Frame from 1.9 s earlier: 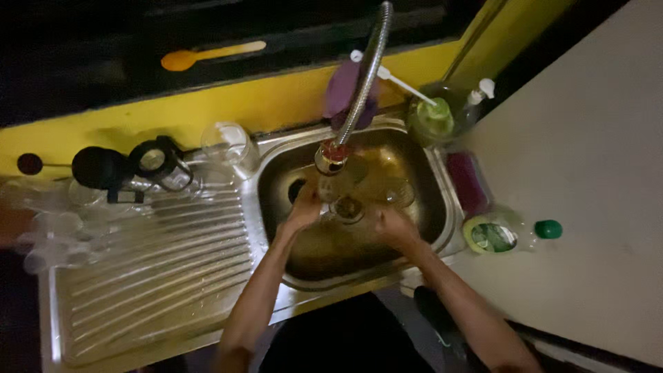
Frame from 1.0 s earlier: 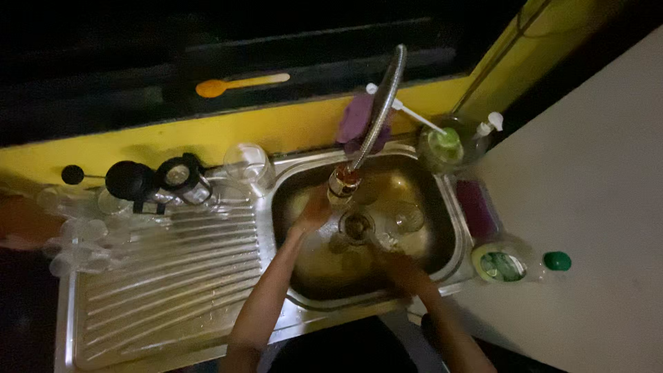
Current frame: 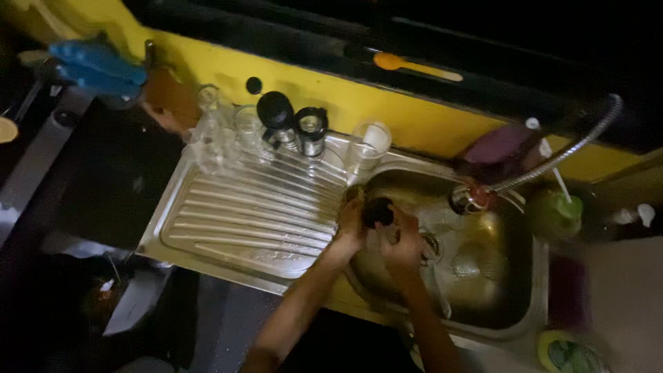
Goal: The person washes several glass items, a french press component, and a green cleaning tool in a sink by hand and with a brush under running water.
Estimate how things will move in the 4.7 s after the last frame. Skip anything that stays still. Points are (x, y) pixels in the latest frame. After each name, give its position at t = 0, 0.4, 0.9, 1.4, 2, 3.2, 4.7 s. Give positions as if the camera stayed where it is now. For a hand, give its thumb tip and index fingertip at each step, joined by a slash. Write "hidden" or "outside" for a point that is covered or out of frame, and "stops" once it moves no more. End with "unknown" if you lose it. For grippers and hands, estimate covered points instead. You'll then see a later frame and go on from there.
french press plunger with black lid: (378, 212) (371, 165) (322, 106) (315, 112) stops
green sponge brush with white handle: (554, 171) (554, 171) (554, 171) (554, 171) (554, 171) outside (401, 276)
small clear glass: hidden hidden hidden hidden (409, 251) (429, 213) (389, 211)
left hand: (360, 196)/(368, 197) (350, 195)/(363, 193) (302, 216)/(310, 215) (327, 234)/(330, 233) (402, 270)/(415, 246) (447, 226)/(429, 196) (378, 225)/(400, 218)
right hand: (381, 226)/(395, 206) (383, 145)/(382, 142) (312, 68)/(313, 54) (334, 135)/(356, 93) (466, 304)/(464, 297) outside (404, 306)/(404, 299)

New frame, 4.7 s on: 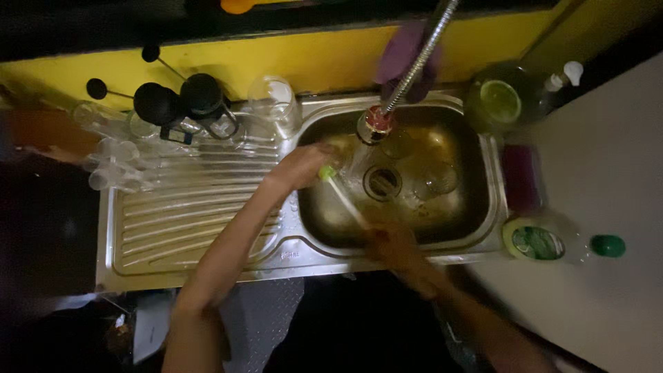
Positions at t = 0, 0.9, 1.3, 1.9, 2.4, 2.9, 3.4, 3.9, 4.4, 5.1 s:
green sponge brush with white handle: (360, 218) (388, 208) (390, 206) (386, 206) (387, 204) (514, 167) (539, 19) (468, 40) stops
small clear glass: (325, 161) (330, 159) (337, 156) (336, 151) (334, 162) (366, 144) (364, 148) (360, 148) (356, 152) (362, 151)
left hand: (321, 177)/(339, 163) (322, 170)/(342, 164) (332, 169)/(347, 162) (330, 167)/(349, 158) (336, 175)/(348, 163) (381, 156)/(373, 140) (369, 159)/(361, 134) (349, 141)/(364, 135) (345, 142)/(359, 143) (328, 152)/(325, 155)
right hand: (372, 243)/(371, 237) (384, 213)/(383, 207) (383, 225)/(380, 217) (383, 219)/(379, 210) (389, 216)/(384, 205) (512, 171)/(510, 138) (564, 3)/(525, 20) (475, 51)/(479, 55) (342, 148)/(345, 138) (356, 156)/(347, 151)

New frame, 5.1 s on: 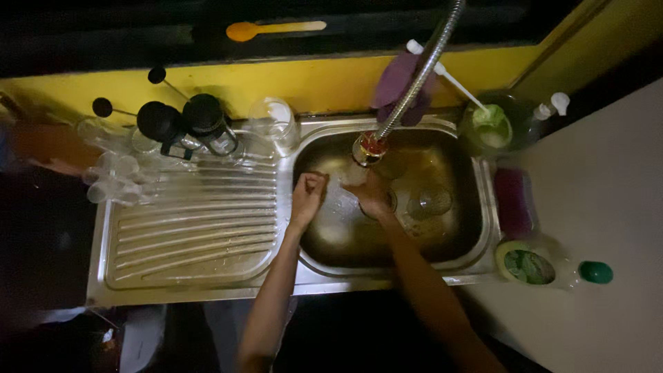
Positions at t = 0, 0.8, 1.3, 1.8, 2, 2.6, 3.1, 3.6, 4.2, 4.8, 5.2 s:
small clear glass: (355, 178) (349, 168) (349, 174) (341, 164) (348, 179) (350, 176) (349, 170) (353, 172) (353, 171) (272, 177) (147, 182)
left hand: (322, 179)/(319, 181) (340, 166)/(349, 168) (347, 163)/(358, 172) (321, 154)/(336, 160) (336, 161)/(348, 172) (345, 162)/(355, 174) (342, 156)/(356, 166) (338, 167)/(359, 168) (334, 184)/(336, 181) (284, 189)/(270, 172) (169, 190)/(142, 177)
right hand: (349, 183)/(341, 177) (344, 170)/(340, 162) (344, 168)/(341, 161) (339, 177)/(335, 171) (350, 179)/(345, 174) (346, 174)/(342, 169) (345, 169)/(341, 164) (343, 172)/(338, 166) (345, 175)/(340, 169) (335, 203)/(332, 199) (359, 226)/(358, 220)

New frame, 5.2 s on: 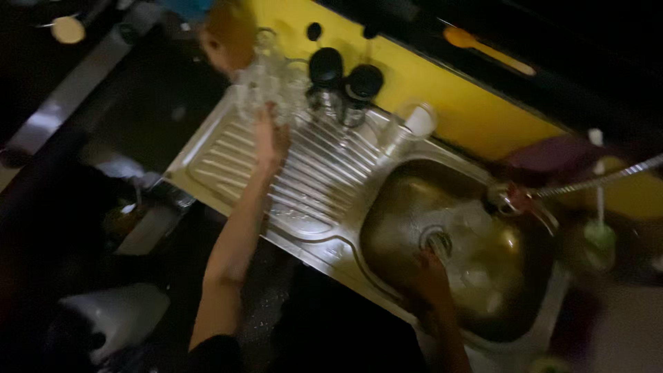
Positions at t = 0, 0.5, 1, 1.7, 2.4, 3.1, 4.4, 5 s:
green sponge brush with white handle: (600, 195) (600, 195) (600, 195) outside (489, 300) (451, 254) (455, 256) (452, 268)
small clear glass: (273, 109) (293, 113) stops
small clear glass: (428, 264) (434, 264) (457, 210) (472, 199) (447, 205) (415, 184) (422, 186) (421, 191)
left hand: (285, 125)/(273, 102) (370, 180)/(369, 181) (457, 223)/(461, 201) (483, 219)/(486, 185) (433, 212)/(452, 197) (405, 188)/(427, 194) (418, 197)/(431, 195) (405, 200)/(431, 199)
right hand: (412, 256)/(411, 250) (417, 255)/(415, 248) (451, 219)/(448, 211) outside (477, 311)/(477, 301) (435, 275)/(436, 264) (441, 267)/(439, 267) (443, 270)/(439, 273)

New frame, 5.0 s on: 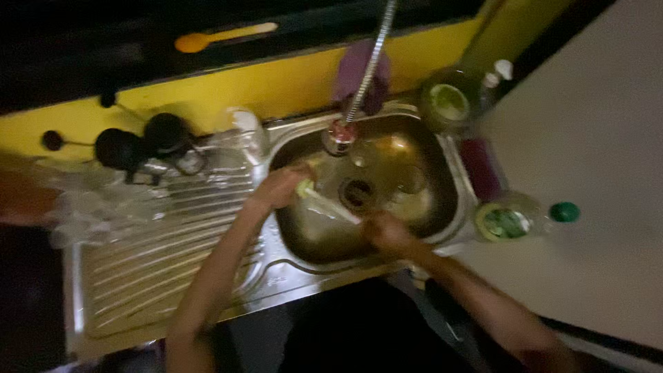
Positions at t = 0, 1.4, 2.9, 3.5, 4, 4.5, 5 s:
green sponge brush with white handle: (363, 223) hidden (409, 71) stops
small clear glass: (300, 181) (324, 176) (322, 168) (320, 173) (325, 171) (326, 168) (301, 188)
left hand: (295, 197)/(313, 181) (308, 164)/(329, 162) (322, 160)/(318, 158) (321, 164)/(324, 171) (296, 167)/(301, 172) (295, 175)/(299, 174) (299, 184)/(299, 180)

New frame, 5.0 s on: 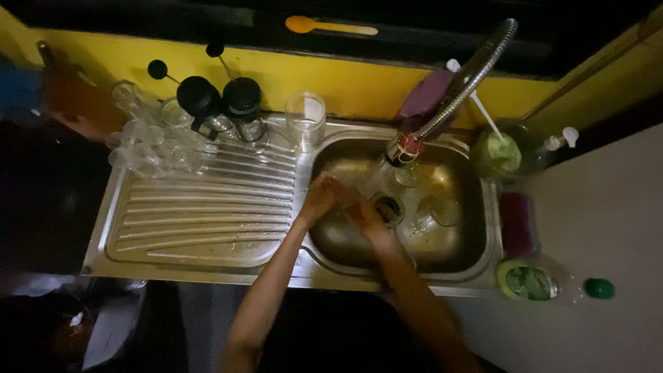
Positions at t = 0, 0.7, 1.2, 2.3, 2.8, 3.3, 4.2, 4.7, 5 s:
small clear glass: (340, 191) (373, 176) (378, 178) (358, 185) (249, 161) (216, 153) hidden hidden hidden
clear drinking glass: (407, 174) (407, 174) (407, 174) (407, 174) (407, 174) (407, 174) (417, 177) (397, 189) (367, 181)
left hand: (338, 186)/(338, 182) (376, 186)/(372, 178) (377, 187)/(374, 179) (360, 190)/(359, 180) (256, 177)/(253, 169) (235, 173)/(228, 154) (418, 194)/(417, 172) (396, 205)/(407, 172) (365, 202)/(376, 175)
right hand: (349, 192)/(351, 186) (368, 167)/(371, 161) (371, 173)/(380, 161) (369, 176)/(362, 175) (357, 208)/(351, 209) (441, 226)/(438, 220) (448, 243)/(445, 241) (445, 239)/(442, 236) (455, 179)/(451, 174)

